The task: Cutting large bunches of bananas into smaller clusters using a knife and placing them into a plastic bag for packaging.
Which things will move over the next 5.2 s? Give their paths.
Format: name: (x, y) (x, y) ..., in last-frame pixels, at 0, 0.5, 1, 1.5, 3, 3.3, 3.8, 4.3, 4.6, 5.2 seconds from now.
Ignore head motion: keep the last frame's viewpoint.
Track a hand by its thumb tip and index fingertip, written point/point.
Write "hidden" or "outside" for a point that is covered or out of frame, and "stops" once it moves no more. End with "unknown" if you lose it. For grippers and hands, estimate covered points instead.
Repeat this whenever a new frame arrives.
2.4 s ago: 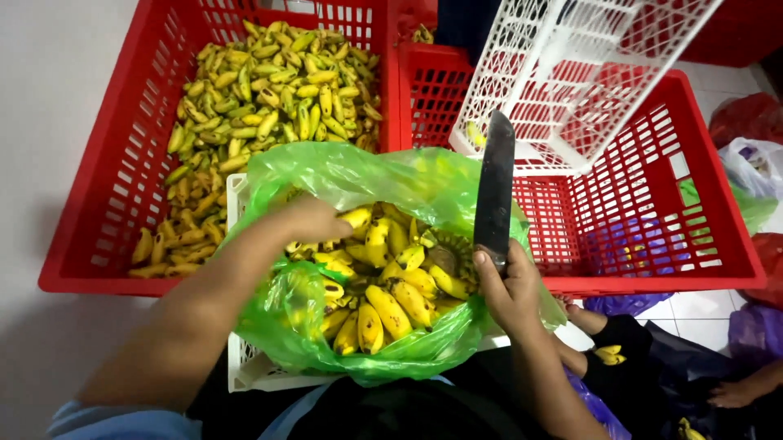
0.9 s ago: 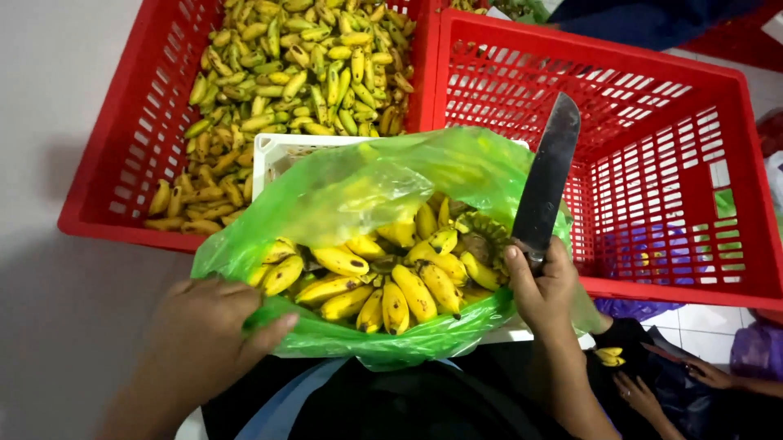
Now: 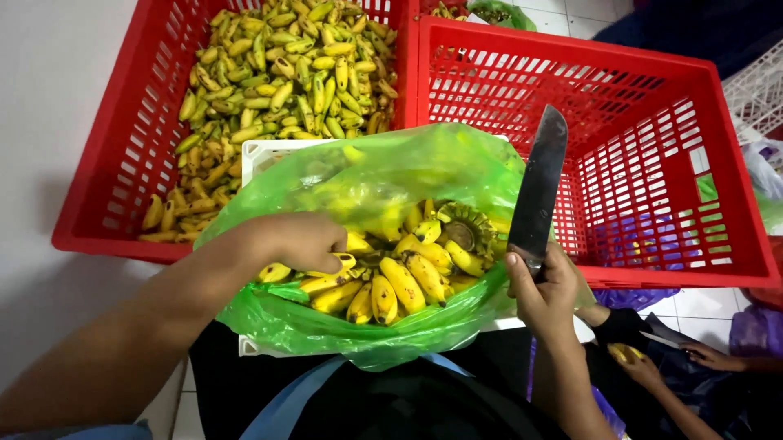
large kitchen knife: (537, 193) (534, 197) (521, 192) (515, 193) (539, 206) (544, 211) (547, 212) (536, 207) (570, 178) (493, 139)
loose yellow banana with dark spots: (334, 263) (340, 261) (337, 211) (309, 206) (261, 175) stops
banana bunch on a thick stalk: (382, 288) (382, 288) (382, 288) (382, 288) (371, 292) (372, 291) (370, 272) (364, 199) (383, 193) (370, 186)
left hand: (333, 267)/(328, 261) (347, 272)/(345, 264) (322, 204)/(361, 205) (321, 180)/(330, 200) (369, 264)/(381, 239) (372, 270)/(383, 244) (393, 263)/(386, 228) (355, 208)/(359, 159) (385, 199)/(365, 142) (369, 215)/(337, 189)
right hand: (510, 253)/(513, 252) (509, 255)/(512, 250) (503, 253)/(505, 248) (502, 251)/(506, 246) (514, 269)/(516, 261) (517, 271)/(519, 261) (517, 272)/(519, 263) (515, 269)/(519, 259) (486, 250)/(509, 239) (438, 212)/(460, 179)

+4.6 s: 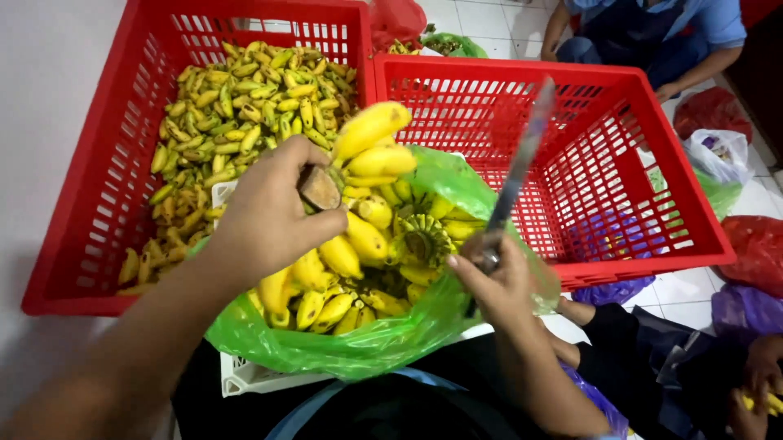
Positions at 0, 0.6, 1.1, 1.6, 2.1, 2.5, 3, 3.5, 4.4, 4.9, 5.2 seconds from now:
large kitchen knife: (514, 183) (439, 156) (399, 224) (428, 186) (373, 76) (346, 152) (364, 208) (325, 160) (210, 106) (101, 103) (112, 131)
banana bunch on a thick stalk: (343, 214) (328, 211) (296, 216) (298, 228) (297, 229) (302, 227) (337, 198) (304, 164) (262, 158) (185, 153) (173, 158)
single blemished yellow banana: hidden (380, 213) (345, 240) (392, 163) (340, 129) hidden hidden hidden hidden hidden hidden
left hand: (344, 219)/(322, 171) (334, 236)/(302, 216) (312, 232)/(275, 217) (307, 248)/(275, 233) (305, 251)/(276, 236) (309, 249)/(283, 225) (337, 228)/(307, 211) (296, 185)/(287, 182) (259, 183)/(236, 161) (178, 175)/(150, 157) (171, 184)/(142, 165)
right hand: (450, 257)/(470, 245) (400, 227)/(417, 195) (355, 269)/(374, 251) (414, 174)/(410, 142) (351, 135)/(364, 108) (388, 221)/(389, 218) (406, 255)/(408, 245) (375, 223)/(387, 213) (274, 176)/(296, 170) (188, 158)/(205, 153) (179, 179)/(201, 178)

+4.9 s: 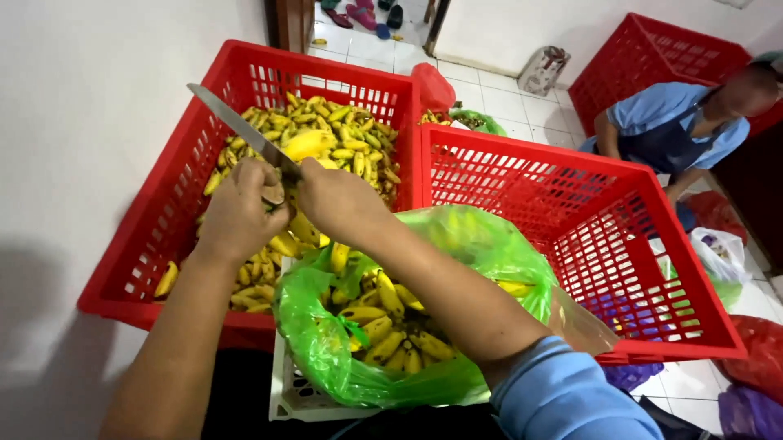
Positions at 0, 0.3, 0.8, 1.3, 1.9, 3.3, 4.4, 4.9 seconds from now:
large kitchen knife: (251, 136) (250, 158) (225, 152) (202, 154) (446, 186) (458, 221) (483, 212) (536, 216)
banana bunch on a thick stalk: (300, 183) (283, 186) (267, 193) (251, 199) (254, 191) (441, 291) (442, 291) (459, 272)
pair of spotted yellow bananas: hidden hidden hidden hidden hidden (423, 274) (381, 279) (232, 224)
left hand: (282, 200)/(269, 182) (268, 207)/(254, 187) (256, 206)/(235, 189) (234, 212)/(216, 196) (238, 185)/(214, 168) (469, 305)/(433, 234) (383, 305)/(402, 278) (260, 216)/(221, 201)
right hand: (303, 188)/(313, 186) (291, 203)/(304, 206) (265, 195)/(280, 199) (245, 205)/(255, 204) (464, 240)/(456, 246) (468, 287)/(490, 268) (475, 287)/(495, 272) (481, 278)/(516, 276)

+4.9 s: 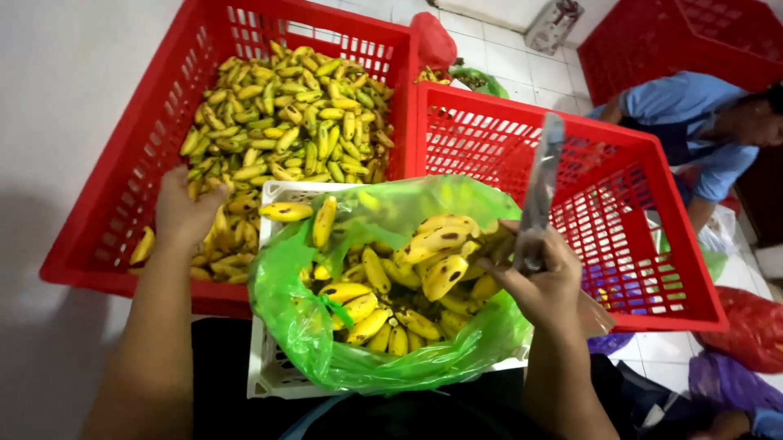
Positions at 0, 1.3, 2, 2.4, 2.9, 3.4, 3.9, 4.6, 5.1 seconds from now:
large kitchen knife: (540, 196) (448, 150) (409, 178) (453, 142) (545, 193) (522, 172) (475, 170) (460, 228) (518, 215)
banana bunch on a thick stalk: (450, 254) (473, 268) (452, 268) (457, 247) (488, 280) (475, 282) (445, 269) (437, 241) (450, 245)
pair of spotted yellow bananas: hidden (424, 279) (410, 275) (384, 257) (200, 222) hidden hidden hidden hidden
left hand: (234, 184)/(189, 165) (453, 319)/(447, 262) (436, 298)/(430, 252) (390, 299)/(401, 237) (207, 190)/(196, 199) (465, 317)/(463, 226) (433, 279)/(441, 254) (471, 260)/(434, 196) (448, 301)/(398, 276)
right hand: (474, 261)/(512, 262) (451, 235)/(460, 222) (429, 249)/(441, 214) (445, 222)/(461, 206) (509, 252)/(509, 226) (489, 261)/(488, 216) (456, 246)/(461, 222) (463, 248)/(448, 276) (471, 265)/(450, 234)

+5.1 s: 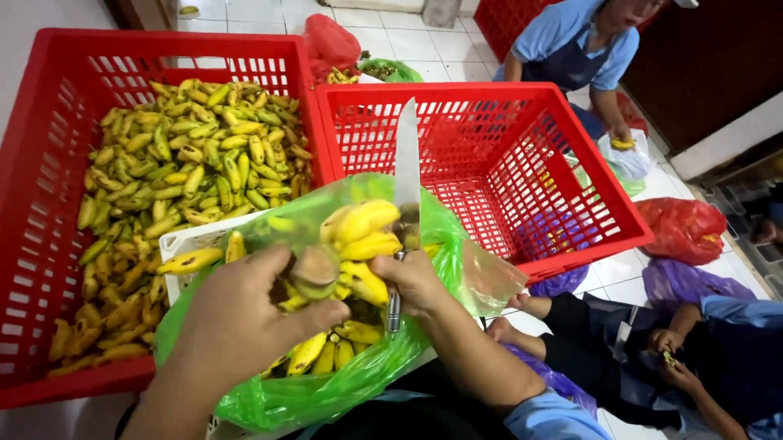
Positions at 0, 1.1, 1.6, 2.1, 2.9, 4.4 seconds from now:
large kitchen knife: (406, 202) hidden (132, 205) (32, 342) (46, 396) (61, 397)
banana bunch on a thick stalk: (345, 251) (254, 294) (194, 282) (84, 357) (73, 371) (58, 371)
left hand: (346, 309)/(298, 298) (234, 326)/(225, 318) (175, 322)/(161, 290) (86, 367)/(75, 370) (84, 396)/(80, 397) (76, 384)/(96, 387)
right hand: (372, 264)/(352, 237) (594, 64)/(584, 68) (250, 198)/(228, 183) (100, 324)/(104, 309) (82, 362)/(73, 360) (119, 359)/(116, 360)

